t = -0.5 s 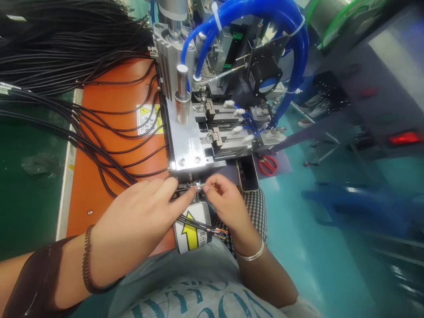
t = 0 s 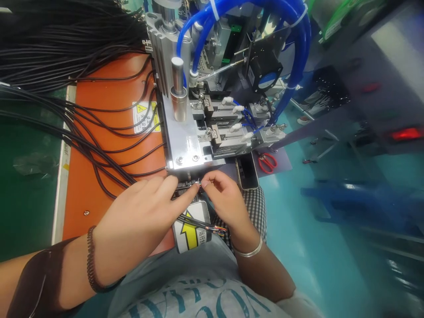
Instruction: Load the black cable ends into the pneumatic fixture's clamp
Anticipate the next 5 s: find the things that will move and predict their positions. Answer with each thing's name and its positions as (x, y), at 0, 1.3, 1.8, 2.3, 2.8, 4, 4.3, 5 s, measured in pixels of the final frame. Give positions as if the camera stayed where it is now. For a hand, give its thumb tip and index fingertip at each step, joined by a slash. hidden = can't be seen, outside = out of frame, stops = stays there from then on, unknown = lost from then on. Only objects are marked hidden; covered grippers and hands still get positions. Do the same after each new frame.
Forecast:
black cable with stripped end: (104, 159) (92, 177) (72, 167) (74, 148) (89, 141) (88, 152) (88, 154) (94, 152)
black cable with stripped end: (101, 163) (89, 178) (82, 168) (71, 151) (79, 146) (82, 156) (83, 158) (87, 157)
black cable with stripped end: (97, 173) (84, 182) (78, 174) (67, 158) (63, 158) (61, 155) (64, 159) (70, 161)
left hand: (161, 208)/(196, 185) (163, 220)/(177, 195) (149, 213)/(167, 208) (151, 205)/(177, 192) (169, 201)/(171, 205) (177, 201)/(173, 205) (176, 202)/(173, 210) (158, 205)/(181, 183)
right hand: (204, 182)/(203, 185) (208, 190)/(205, 181) (198, 257)/(181, 266) (191, 215)/(178, 208) (198, 200)/(196, 195) (197, 191)/(194, 185) (196, 192)/(190, 196) (191, 188)/(197, 195)

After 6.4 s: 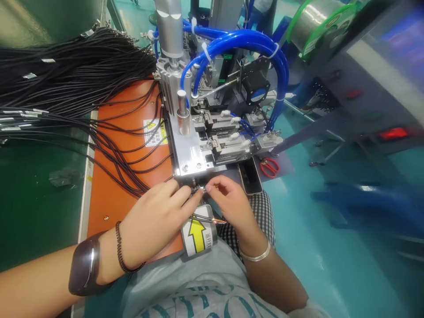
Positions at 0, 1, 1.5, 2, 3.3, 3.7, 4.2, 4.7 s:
black cable with stripped end: (123, 165) (118, 165) (117, 167) (131, 180) hidden hidden hidden hidden
black cable with stripped end: (118, 168) (113, 169) (114, 172) (117, 174) (110, 164) (108, 169) (104, 171) (107, 173)
black cable with stripped end: (109, 174) (102, 177) (102, 173) (104, 182) (92, 169) (91, 174) (93, 177) (96, 179)
left hand: (181, 202)/(201, 192) (171, 202)/(182, 199) (167, 205)/(178, 202) (172, 218)/(183, 201) (179, 203)/(187, 200) (179, 206)/(185, 205) (176, 207)/(179, 215) (179, 212)/(185, 220)
right hand: (208, 186)/(207, 190) (205, 190)/(197, 186) (207, 188)/(206, 192) (207, 219)/(199, 212) (207, 207)/(202, 205) (205, 200)/(202, 205) (206, 194)/(201, 197) (201, 200)/(208, 209)

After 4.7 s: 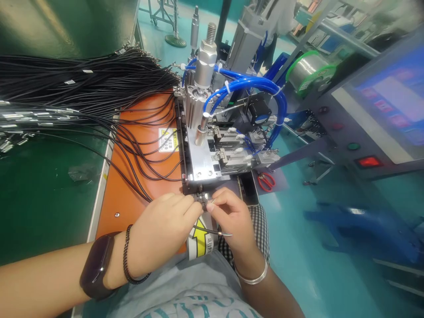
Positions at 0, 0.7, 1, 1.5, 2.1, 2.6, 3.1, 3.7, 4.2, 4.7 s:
black cable with stripped end: (132, 171) (139, 163) (138, 164) (140, 163) (140, 163) (138, 166) (136, 170) (138, 172) hidden hidden
black cable with stripped end: (121, 176) (126, 168) (125, 170) (126, 170) (127, 171) (124, 172) (122, 172) (117, 173) stops
left hand: (188, 214)/(193, 221) (186, 204)/(204, 197) (186, 206)/(204, 198) (187, 207)/(207, 197) (186, 206)/(207, 198) (188, 205)/(201, 200) (180, 210)/(186, 214) (179, 217)/(185, 220) (176, 214)/(181, 216) (200, 215)/(200, 217)
right hand: (208, 204)/(214, 213) (211, 198)/(211, 201) (211, 197)/(211, 200) (213, 194)/(211, 196) (212, 193)/(211, 196) (211, 194)/(207, 190) (210, 194)/(211, 196) (217, 202)/(214, 192) (208, 232)/(200, 229) (211, 208)/(214, 201)

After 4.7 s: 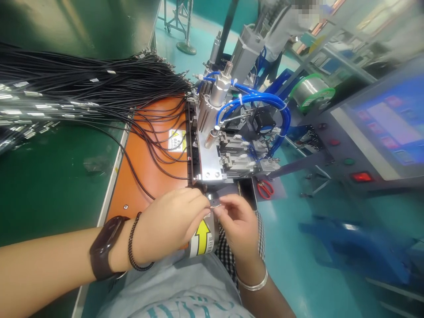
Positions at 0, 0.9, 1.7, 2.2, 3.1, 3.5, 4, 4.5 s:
black cable with stripped end: (131, 166) (131, 168) (131, 165) (128, 164) (123, 170) stops
left hand: (206, 212)/(204, 215) (205, 205)/(199, 212) (194, 205)/(209, 197) (196, 201)/(205, 198) (190, 211)/(207, 199) (189, 210)/(207, 200) (195, 210)/(213, 198) (183, 207)/(188, 212)
right hand: (216, 207)/(219, 200) (215, 207)/(213, 213) (216, 198)/(214, 203) (215, 198)/(214, 203) (217, 194)/(214, 198) (216, 195)/(214, 199) (214, 195)/(211, 194) (216, 195)/(214, 198)

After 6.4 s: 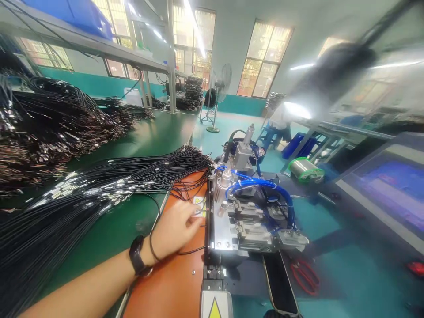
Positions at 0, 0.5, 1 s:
left hand: (195, 221)/(196, 215) (201, 178)/(198, 170) (198, 173)/(195, 165)

